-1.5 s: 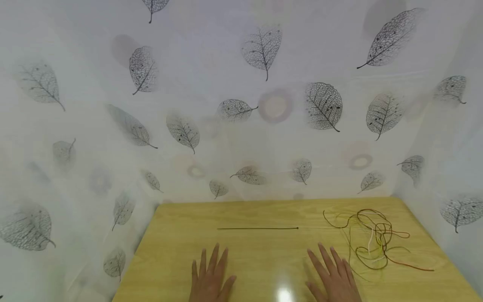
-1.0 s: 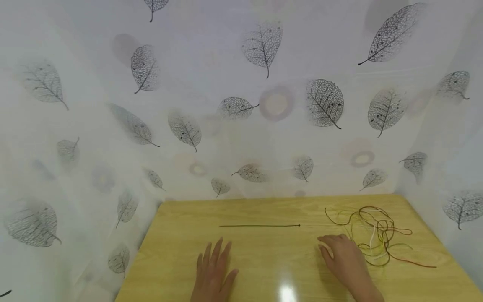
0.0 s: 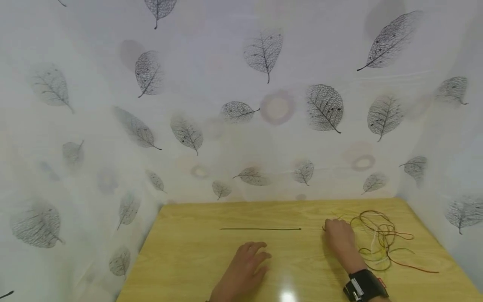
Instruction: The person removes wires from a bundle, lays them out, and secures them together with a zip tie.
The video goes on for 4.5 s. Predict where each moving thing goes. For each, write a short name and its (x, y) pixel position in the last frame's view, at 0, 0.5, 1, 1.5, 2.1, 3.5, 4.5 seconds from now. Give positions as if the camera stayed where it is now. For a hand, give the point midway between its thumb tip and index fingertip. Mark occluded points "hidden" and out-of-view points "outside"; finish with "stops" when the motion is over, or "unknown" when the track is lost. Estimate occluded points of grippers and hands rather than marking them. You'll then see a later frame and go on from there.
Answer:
brown wire: (362, 223) (358, 227) (346, 234) (343, 235) (332, 237) (276, 236) (262, 256)
left hand: (269, 262) (275, 254) (276, 253) (280, 254) (263, 251) (197, 249) (180, 259)
right hand: (329, 232) (314, 240) (286, 253) (282, 257) (296, 252) (339, 232) (345, 256)

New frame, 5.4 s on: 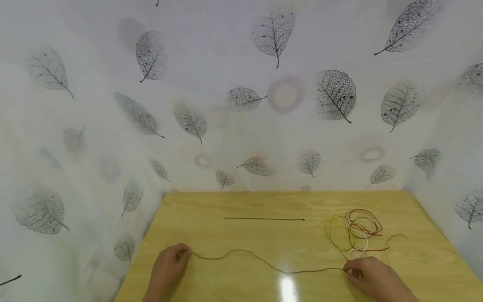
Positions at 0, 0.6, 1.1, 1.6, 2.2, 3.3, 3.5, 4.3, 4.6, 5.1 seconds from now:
long white wire: (357, 242) (357, 242) (357, 242) (357, 242) (357, 239) (331, 222) (319, 221) (318, 217) (295, 232) (286, 254)
left hand: (190, 253) (197, 252) (199, 253) (200, 253) (203, 243) (304, 223) (300, 221) (238, 212) (211, 231) (200, 256)
right hand: (345, 277) (339, 270) (335, 267) (352, 247) (359, 236) (302, 227) (306, 227) (351, 227) (338, 238) (328, 260)

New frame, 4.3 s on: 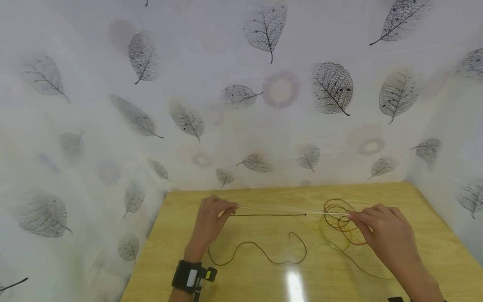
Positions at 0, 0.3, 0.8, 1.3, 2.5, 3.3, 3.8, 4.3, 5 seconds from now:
long white wire: (317, 212) (295, 228) (287, 250) (273, 256) (269, 258) stops
yellow wire: (336, 226) (336, 226) (336, 226) (336, 226) hidden (339, 226) (339, 229) (333, 222) (303, 215)
left hand: (237, 210) (212, 229) (203, 253) (209, 254) (236, 228) (277, 229) (281, 227) (271, 222) (226, 211)
right hand: (350, 221) (338, 233) (329, 254) (320, 267) (310, 225) (308, 226) (292, 225) (304, 229) (333, 216)

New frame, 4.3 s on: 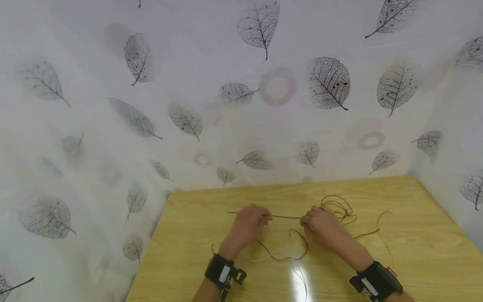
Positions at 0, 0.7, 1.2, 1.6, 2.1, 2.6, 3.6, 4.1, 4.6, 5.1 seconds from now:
yellow wire: (332, 218) (302, 211) (276, 212) (266, 213) (263, 212) (262, 235) (263, 247) (266, 241) stops
yellow-green wire: (321, 237) (321, 237) (321, 237) (321, 237) (321, 237) (321, 237) (321, 237) (321, 237) (321, 237) (330, 222)
left hand: (271, 219) (225, 209) (199, 215) (191, 219) (177, 219) (180, 242) (193, 252) (197, 245) (235, 227) (278, 227)
right hand: (304, 226) (333, 212) (325, 210) (332, 209) (340, 205) (344, 232) (335, 261) (335, 244) (321, 231) (324, 220)

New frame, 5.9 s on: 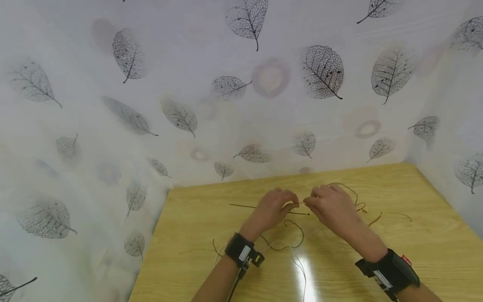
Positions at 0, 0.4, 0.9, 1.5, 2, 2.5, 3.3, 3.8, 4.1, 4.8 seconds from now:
yellow-green wire: (317, 204) (326, 206) (321, 191) (302, 201) (292, 220) (300, 224) (308, 223) (314, 225) stops
left hand: (297, 206) (293, 196) (270, 190) (217, 208) (198, 232) (195, 243) (203, 243) (223, 228) (247, 226) (254, 229)
right hand: (308, 204) (330, 199) (356, 194) (350, 199) (338, 215) (333, 243) (336, 241) (346, 243) (347, 243) (336, 241)

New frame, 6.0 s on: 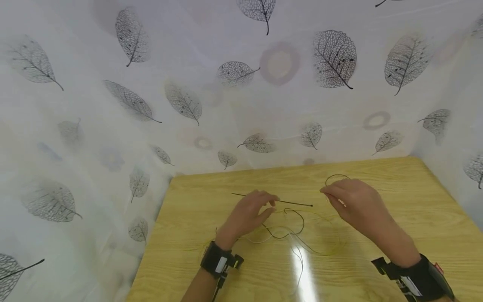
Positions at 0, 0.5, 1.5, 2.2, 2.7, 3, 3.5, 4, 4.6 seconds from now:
short white wire: (321, 193) (299, 199) (271, 221) (273, 223) (281, 227) stops
red wire: (346, 198) (346, 198) (346, 198) (346, 198) (346, 198) (346, 198) (335, 198) (319, 189) (317, 187)
dark brown wire: (336, 176) (336, 176) (336, 176) (336, 176) (336, 176) (336, 176) (336, 176) (317, 200) (318, 203)
left hand: (277, 207) (285, 206) (218, 229) (228, 235) (232, 233) (233, 227) (252, 214) (286, 195) (300, 188)
right hand: (325, 194) (309, 198) (322, 219) (320, 228) (325, 222) (337, 206) (335, 201) (320, 187) (321, 186)

